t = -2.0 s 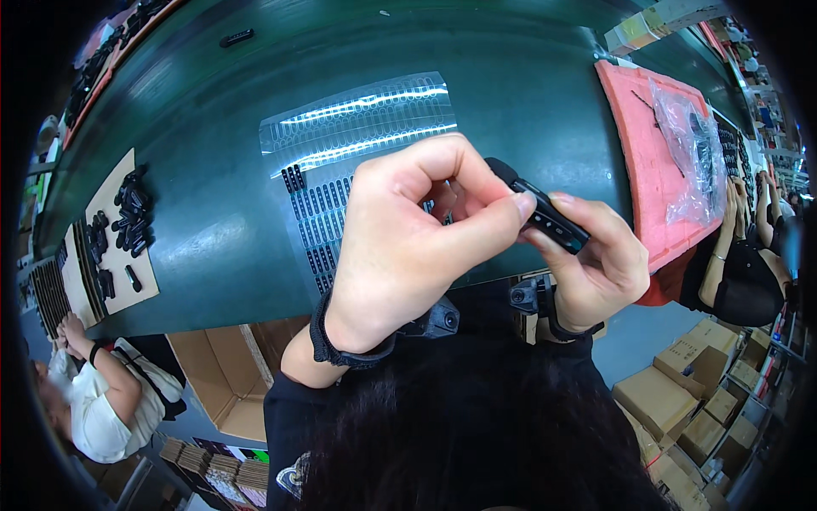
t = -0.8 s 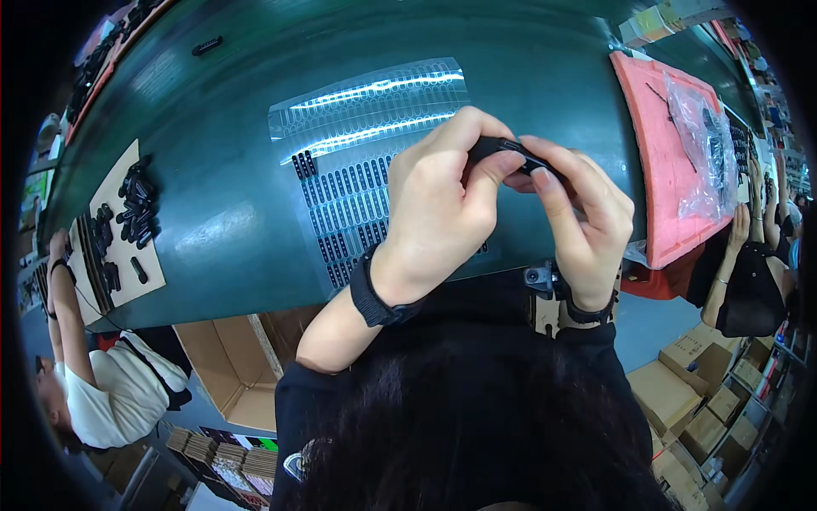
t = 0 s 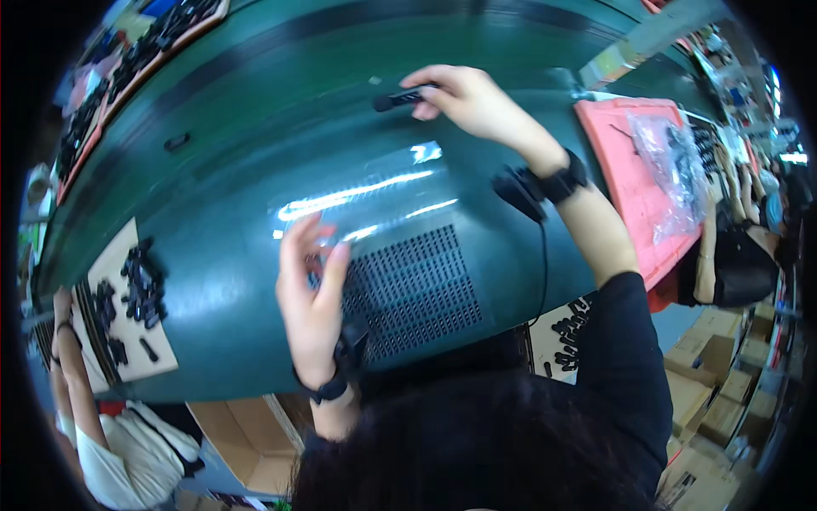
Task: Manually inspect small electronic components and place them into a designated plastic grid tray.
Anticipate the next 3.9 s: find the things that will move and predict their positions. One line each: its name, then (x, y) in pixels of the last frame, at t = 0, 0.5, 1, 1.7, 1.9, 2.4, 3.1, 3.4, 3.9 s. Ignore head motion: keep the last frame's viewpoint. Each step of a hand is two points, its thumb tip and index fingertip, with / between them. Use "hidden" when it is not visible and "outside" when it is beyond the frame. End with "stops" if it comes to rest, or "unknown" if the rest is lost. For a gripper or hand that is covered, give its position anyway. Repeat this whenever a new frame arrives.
black clip-on microphone: (406, 97) (384, 55) (416, 75) stops
small black sticker strip: hidden hidden hidden hidden hidden hidden (321, 299) (283, 289) (270, 282)
left hand: (339, 248)/(323, 221) (284, 292)/(275, 277) (314, 310)/(304, 289) (307, 322)/(296, 294) (310, 322)/(295, 295) (334, 328)/(316, 304) (308, 311)/(287, 285) (271, 303)/(244, 278) (252, 292)/(228, 260)
right hand: (422, 91)/(405, 86) (393, 52)/(397, 50) (474, 236)/(465, 215) (482, 296)/(476, 285) (482, 301)/(474, 289) (476, 310)/(469, 299) (562, 313)/(564, 314) (562, 309)/(567, 307) (562, 311)/(566, 307)

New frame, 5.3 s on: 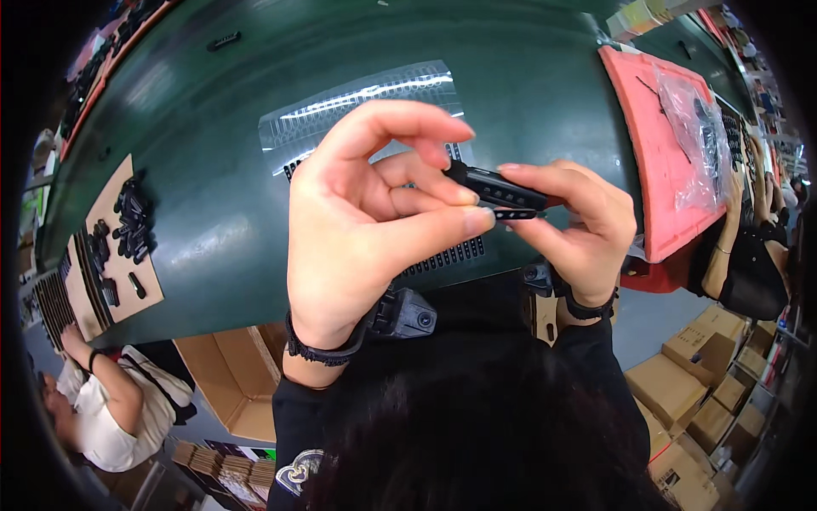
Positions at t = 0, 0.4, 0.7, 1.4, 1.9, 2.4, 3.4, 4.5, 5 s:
black clip-on microphone: (498, 188) (469, 188) (479, 194) (506, 202) (269, 138) outside (234, 29) stops
clear sheet of black stickers: (377, 172) (377, 172) (377, 172) (377, 172) (377, 172) (377, 172) (377, 172) (377, 172) (388, 200)
small black sticker strip: (513, 215) (492, 206) (496, 209) (530, 220) (449, 130) outside hidden hidden hidden
left hand: (474, 222)/(451, 119) (449, 215)/(424, 99) (455, 215)/(429, 92) (468, 192)/(472, 136) (418, 132)/(420, 114) (287, 156)/(279, 135) (298, 179)/(299, 169) (266, 237)/(263, 223) (282, 196)/(228, 174)
right hand: (508, 222)/(511, 169) (493, 223)/(504, 167) (499, 229)/(504, 168) (508, 231)/(519, 181) (457, 136)/(441, 102) outside (353, 195)/(302, 139) (364, 172)/(333, 107) (499, 132)/(471, 122)

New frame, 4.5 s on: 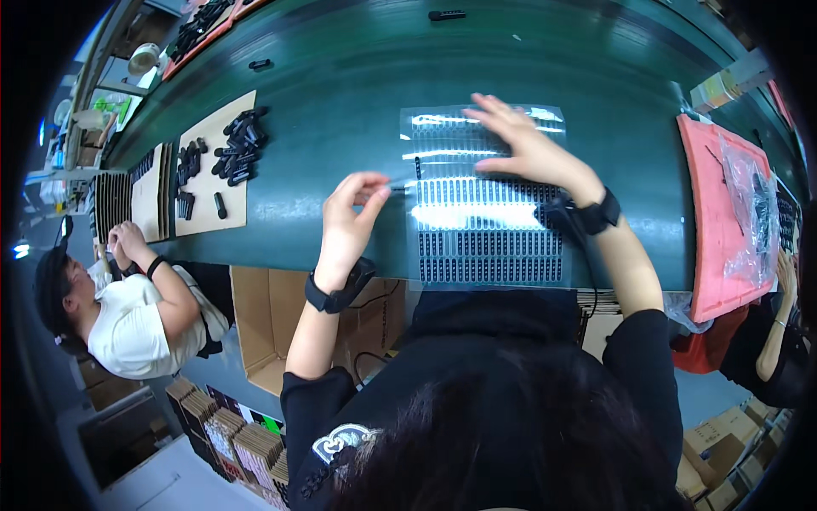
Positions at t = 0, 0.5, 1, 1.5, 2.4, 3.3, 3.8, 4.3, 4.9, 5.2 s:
clear sheet of black stickers: (488, 198) (492, 200) (504, 209) (527, 247) (540, 230) (541, 224) (544, 224) (552, 220) (553, 223) (560, 220)
small black sticker strip: hidden (372, 134) (315, 92) hidden hidden hidden hidden hidden hidden hidden
small black sticker strip: hidden (355, 122) (266, 108) (433, 197) (458, 175) hidden hidden hidden hidden hidden
left hand: (384, 193)/(385, 181) (404, 168)/(358, 135) (388, 214)/(271, 136) (464, 285)/(463, 252) (470, 250)/(464, 196) (474, 250)/(472, 199) (479, 240)/(478, 193) (489, 224)/(484, 179) (542, 319)/(569, 276) (540, 327)/(577, 280)
right hand: (481, 169)/(469, 109) (593, 166)/(572, 155) (631, 204)/(619, 187) (586, 286)/(581, 276) (591, 269)/(587, 264) (586, 257)/(591, 259) (571, 254)/(590, 255) (577, 244)/(597, 247) (581, 247)/(601, 250) (599, 257)/(621, 248)

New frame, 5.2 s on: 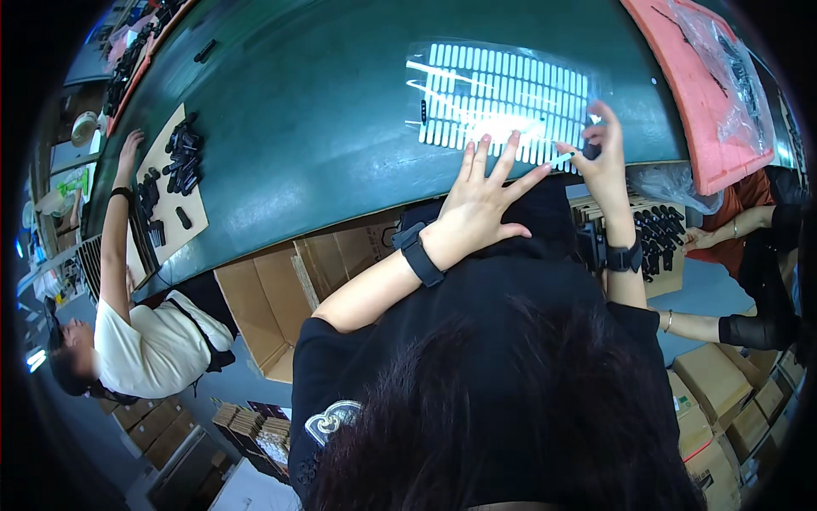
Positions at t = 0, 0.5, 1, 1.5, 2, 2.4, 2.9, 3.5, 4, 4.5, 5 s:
clear sheet of black stickers: (504, 105) (507, 107) (505, 103) (525, 107) (525, 107) (452, 70) (453, 24) (403, 9) stops
small black sticker strip: hidden hidden hidden hidden hidden hidden (140, 76) (203, 26) outside outside outside
small black sticker strip: hidden hidden hidden hidden (424, 76) (176, 44) (73, 106) (129, 33) outside outside outside
left hand: (526, 231)/(548, 165) (528, 216)/(506, 127) (469, 174)/(442, 109) (464, 182)/(433, 106) (474, 166)/(430, 91) (281, 88)/(183, 61) (135, 86)/(88, 113) (187, 37)/(136, 47) outside outside outside
right hand: (568, 137)/(589, 121) (497, 190)/(488, 147) (524, 188)/(525, 139) (580, 201)/(592, 160) (619, 179)/(633, 149) (555, 67)/(555, 40) unknown

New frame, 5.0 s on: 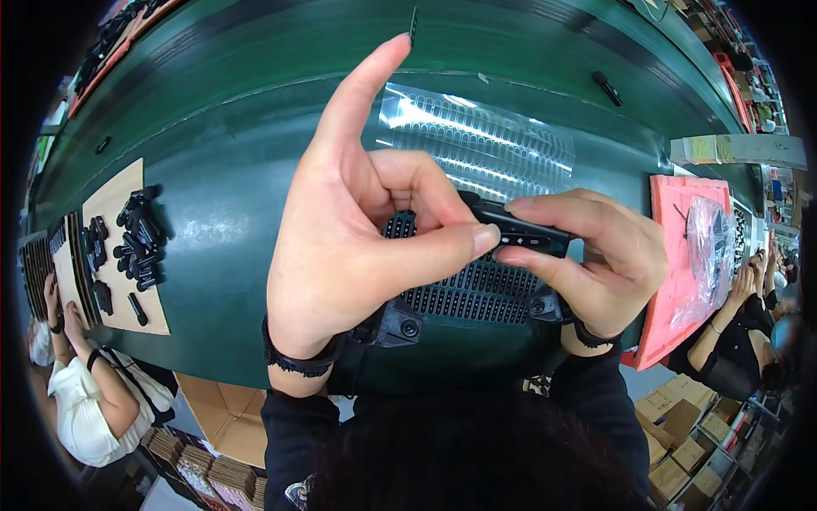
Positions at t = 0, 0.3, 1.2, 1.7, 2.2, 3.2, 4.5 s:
black clip-on microphone: (514, 227) (513, 234) (466, 168) (482, 35) (268, 63) stops
black clip-on microphone: (608, 88) (608, 88) (608, 88) (608, 88) (528, 54) (510, 209) (518, 202)
small black sticker strip: (523, 239) (513, 216) (488, 168) (470, 43) hidden hidden hidden
small black sticker strip: (414, 23) (416, 16) (421, 1) (375, 32) (429, 128) (545, 240) (546, 217)
right hand: (503, 249)/(520, 203) (498, 265)/(523, 209) (503, 169)/(490, 135) (484, 36)/(471, 38) (526, 48)/(536, 41) (509, 251)/(540, 190) (525, 229)/(531, 178)

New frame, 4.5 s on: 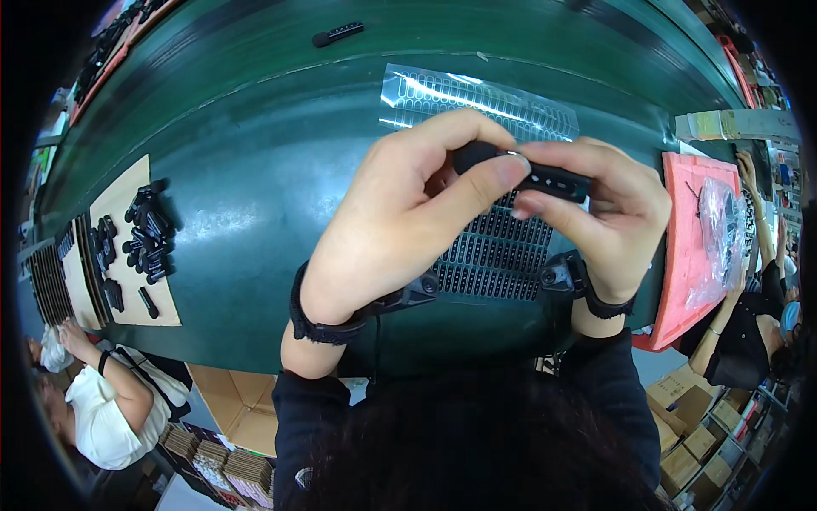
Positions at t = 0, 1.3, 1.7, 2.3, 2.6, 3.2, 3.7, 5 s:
black clip-on microphone: (523, 172) (478, 17) stops
black clip-on microphone: hidden hidden hidden hidden hidden (690, 102) (690, 102) (565, 60)
clear sheet of black stickers: (479, 192) (469, 198) (482, 203) (475, 205) (478, 206) (483, 207) (484, 215) (484, 215)
small black sticker strip: (402, 141) (402, 141) (415, 150) (425, 146) (417, 152) (437, 148) (553, 136) (624, 160)
left hand: (498, 171)/(496, 167) (389, 154)/(376, 117) (404, 152)/(387, 94) (408, 152)/(375, 80) (408, 153)/(378, 85) (404, 152)/(413, 134) (456, 143)/(457, 126) (476, 181)/(467, 163)
right hand: (531, 195)/(533, 143) (430, 149)/(416, 127) (428, 157)/(417, 145) (432, 160)/(418, 153) (431, 153)/(418, 149) (487, 130)/(492, 104) (514, 142)/(527, 114) (605, 61)/(570, 54)

